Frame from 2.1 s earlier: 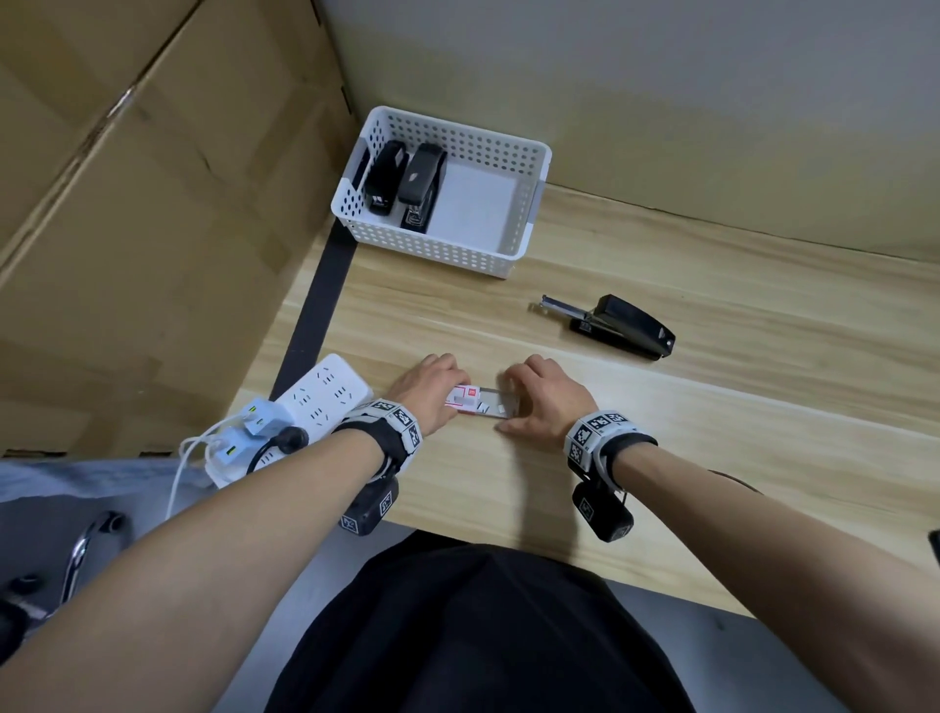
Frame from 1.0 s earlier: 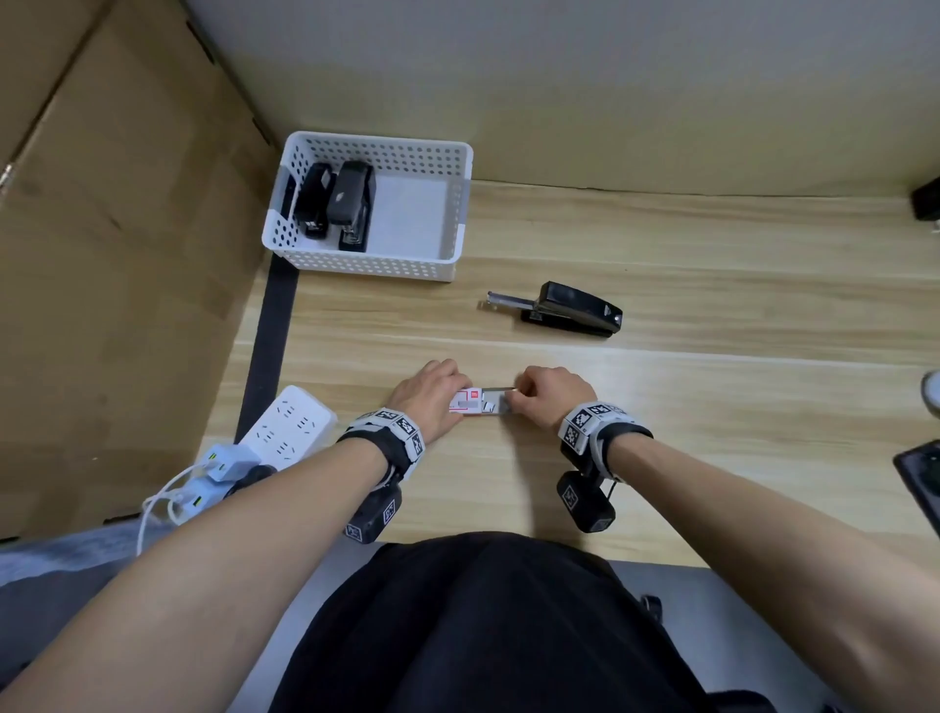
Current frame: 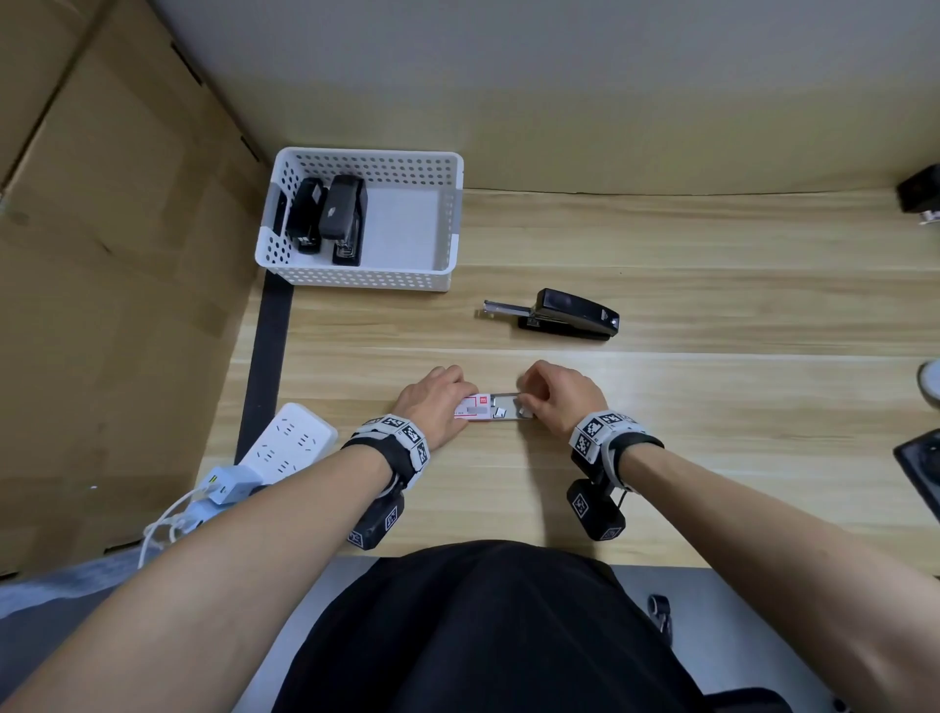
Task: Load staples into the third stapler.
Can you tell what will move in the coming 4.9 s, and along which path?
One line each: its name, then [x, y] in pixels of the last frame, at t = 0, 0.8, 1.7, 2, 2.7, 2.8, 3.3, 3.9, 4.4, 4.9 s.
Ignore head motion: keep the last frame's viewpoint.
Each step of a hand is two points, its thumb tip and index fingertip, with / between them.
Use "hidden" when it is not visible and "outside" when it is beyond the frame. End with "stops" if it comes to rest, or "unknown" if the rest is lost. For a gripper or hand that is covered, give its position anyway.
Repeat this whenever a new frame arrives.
short silver staple strip: hidden hidden hidden [504, 373] [489, 355] [491, 362] [493, 361] [499, 301] stops
left hand: [470, 413]/[477, 398] [467, 415]/[476, 397] [465, 413]/[474, 397] [473, 418]/[473, 393] [447, 362]/[448, 359] [452, 359]/[454, 356] [499, 361]/[492, 358] [501, 299]/[497, 299] stops
right hand: [523, 397]/[526, 391] [500, 405]/[501, 398] [510, 392]/[511, 399] [509, 377]/[512, 382] [495, 349]/[492, 356] [492, 352]/[497, 353] [553, 360]/[551, 367] [560, 335]/[560, 300] [563, 328]/[564, 308] [562, 327]/[563, 309]

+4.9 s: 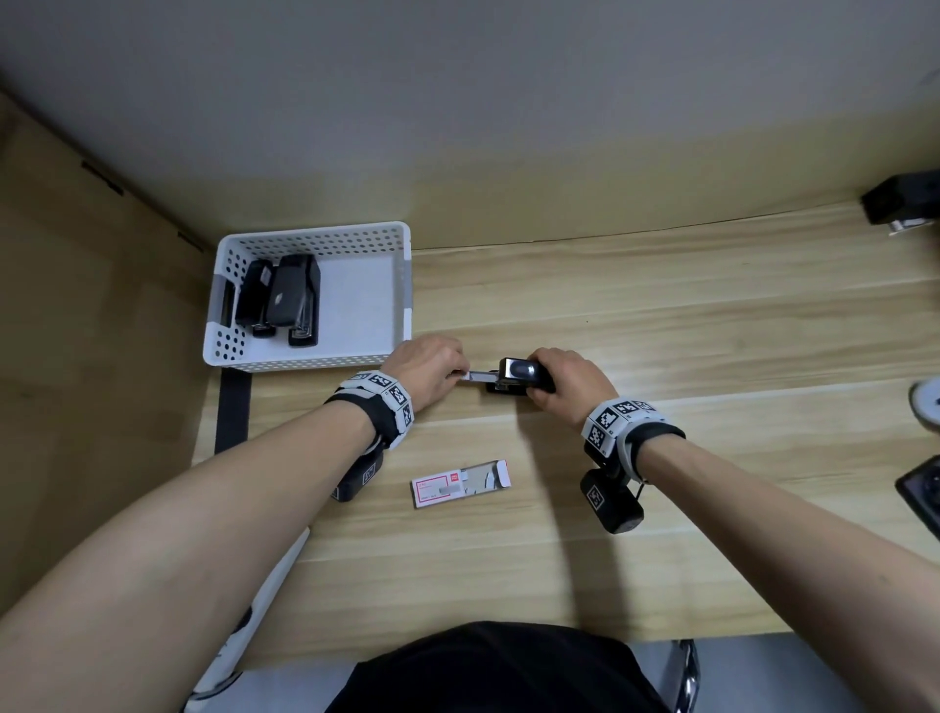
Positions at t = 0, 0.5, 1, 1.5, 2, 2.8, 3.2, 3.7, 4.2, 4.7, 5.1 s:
short silver staple strip: hidden hidden hidden hidden hidden [467, 440] [466, 440] [465, 440] [464, 440] [471, 375] [469, 374]
left hand: [463, 373]/[465, 372] [465, 384]/[493, 375] [434, 409]/[463, 382] [435, 510]/[440, 488] [434, 511]/[441, 483] [429, 482]/[430, 468] [423, 450]/[429, 449] [483, 433]/[466, 421] [472, 436]/[454, 427] [481, 373]/[470, 370] [471, 377]/[465, 377]
right hand: [532, 392]/[533, 371] [535, 395]/[538, 375] [528, 405]/[525, 361] [480, 494]/[475, 489] [465, 490]/[459, 484] [470, 438]/[470, 444] [465, 431]/[467, 439] [519, 430]/[520, 438] [532, 401]/[530, 404] [544, 399]/[543, 366] [548, 396]/[545, 367]

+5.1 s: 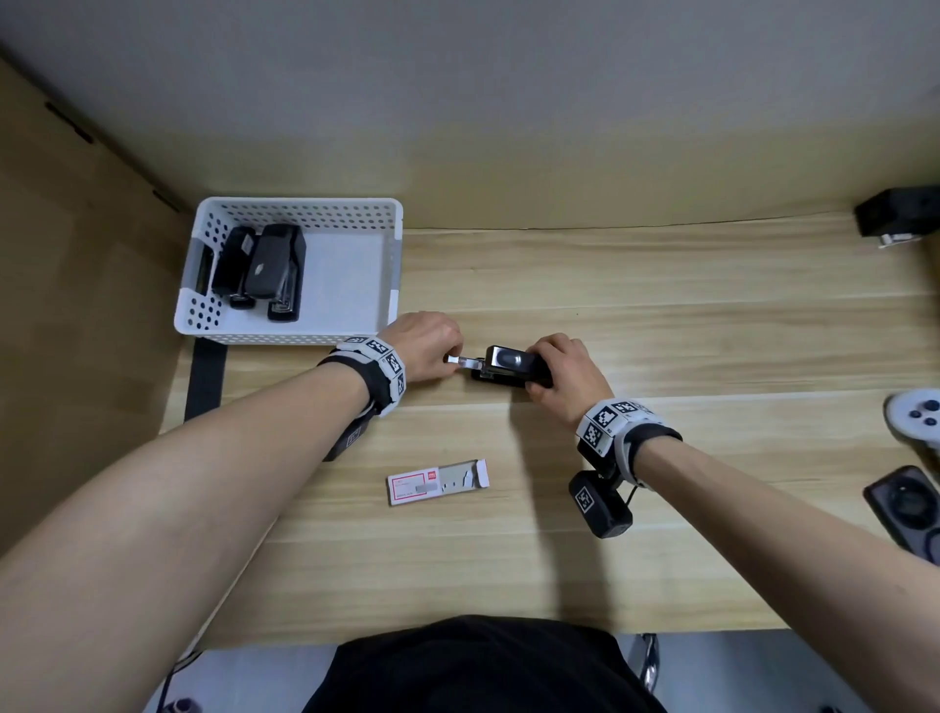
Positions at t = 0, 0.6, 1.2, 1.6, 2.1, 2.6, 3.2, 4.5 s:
left hand: [454, 362]/[448, 362] [443, 378]/[454, 368] [430, 402]/[456, 386] [421, 504]/[428, 474] [422, 501]/[428, 472] [421, 501]/[426, 475] [419, 494]/[429, 464] [469, 426]/[460, 417]
right hand: [532, 386]/[530, 356] [530, 388]/[531, 360] [512, 404]/[512, 382] [475, 488]/[467, 482] [475, 481]/[478, 470] [471, 489]/[472, 474] [464, 478]/[468, 472] [501, 389]/[510, 404]

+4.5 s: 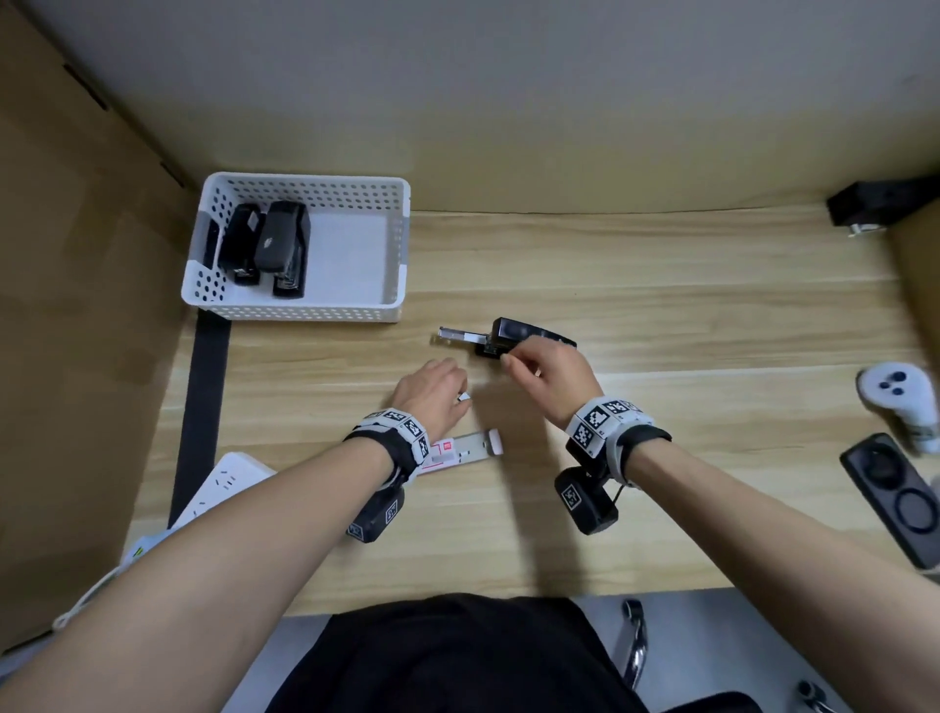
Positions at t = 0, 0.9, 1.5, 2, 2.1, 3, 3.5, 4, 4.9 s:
small white and red staple box: [458, 451] [458, 451] [458, 451] [458, 451] [458, 451] [458, 451] [458, 461] [451, 466] [442, 465]
short silver staple strip: [464, 397] [456, 334] [457, 332] [459, 335] [459, 335] hidden hidden hidden hidden
left hand: [472, 398]/[463, 390] [456, 337]/[453, 333] [456, 332]/[455, 333] [460, 336]/[456, 336] [462, 337]/[458, 334] [428, 359]/[450, 343] [435, 478]/[440, 456] [418, 480]/[424, 461] [408, 478]/[410, 461]
right hand: [507, 357]/[514, 373] [508, 336]/[513, 308] [513, 354]/[521, 329] [514, 352]/[521, 330] [515, 353]/[521, 331] [516, 358]/[523, 318] [491, 464]/[490, 453] [486, 474]/[479, 447] [490, 462]/[483, 450]

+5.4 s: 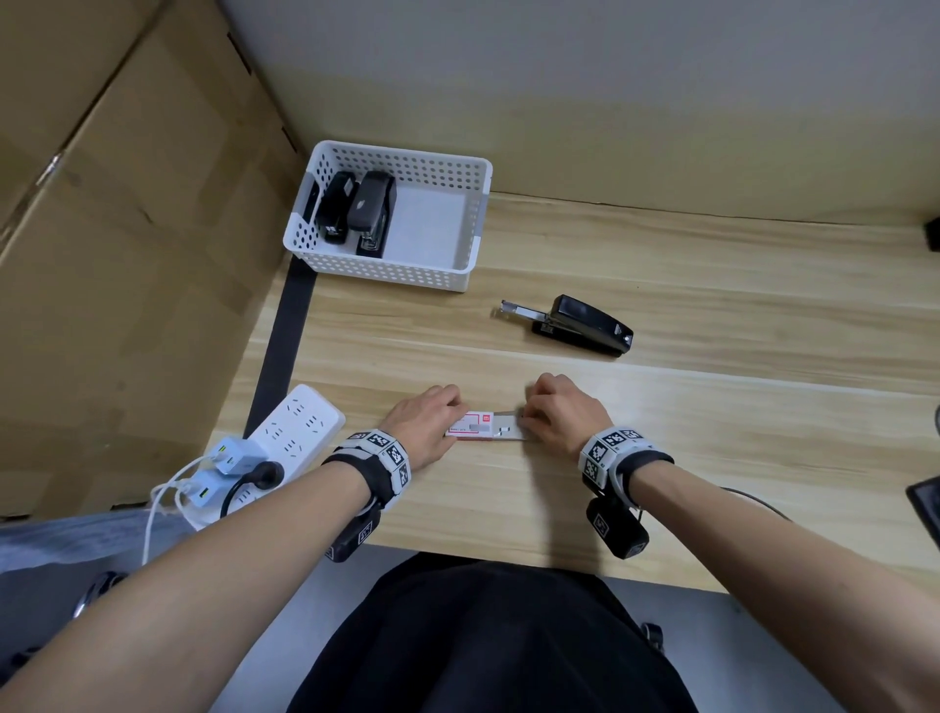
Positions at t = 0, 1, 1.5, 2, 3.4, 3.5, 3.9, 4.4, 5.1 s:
short silver staple strip: hidden [523, 383] [526, 384] [528, 383] [514, 305] [514, 306] [515, 307] hidden hidden
left hand: [455, 433]/[459, 419] [489, 381]/[484, 385] [539, 387]/[526, 376] [533, 382]/[526, 378] [505, 304]/[503, 304] [506, 304]/[504, 304] [512, 310]/[508, 304] [499, 388]/[496, 374] [470, 456]/[476, 432]
right hand: [522, 420]/[529, 420] [523, 382]/[534, 387] [551, 388]/[560, 396] [579, 357]/[579, 371] [579, 337]/[579, 321] [579, 337]/[579, 321] [578, 337]/[579, 320] [575, 371]/[578, 328] [517, 437]/[510, 425]

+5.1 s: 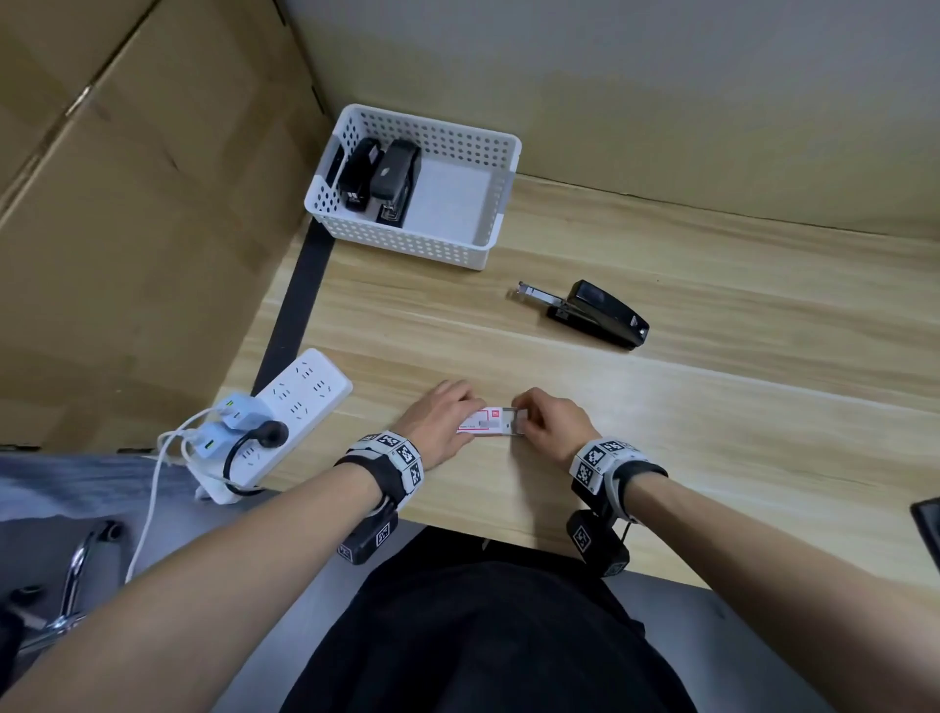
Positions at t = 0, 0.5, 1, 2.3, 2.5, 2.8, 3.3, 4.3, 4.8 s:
black stapler with sliding metal tray: [599, 315] [599, 315] [599, 305] [608, 313] [615, 314] [610, 313] [600, 312] [612, 310] [622, 315]
left hand: [474, 433]/[482, 411] [486, 425]/[492, 411] [510, 345]/[516, 318] [564, 315]/[561, 282] [547, 307]/[543, 277] [534, 304]/[537, 280] [541, 312]/[542, 288] [539, 294]/[540, 281] [588, 287]/[576, 285]
right hand: [522, 419]/[516, 407] [511, 436]/[502, 407] [612, 335]/[617, 300] [617, 332]/[616, 306] [628, 336]/[629, 310] [623, 327]/[622, 310] [616, 326]/[621, 315] [623, 330]/[621, 302] [630, 334]/[632, 313]

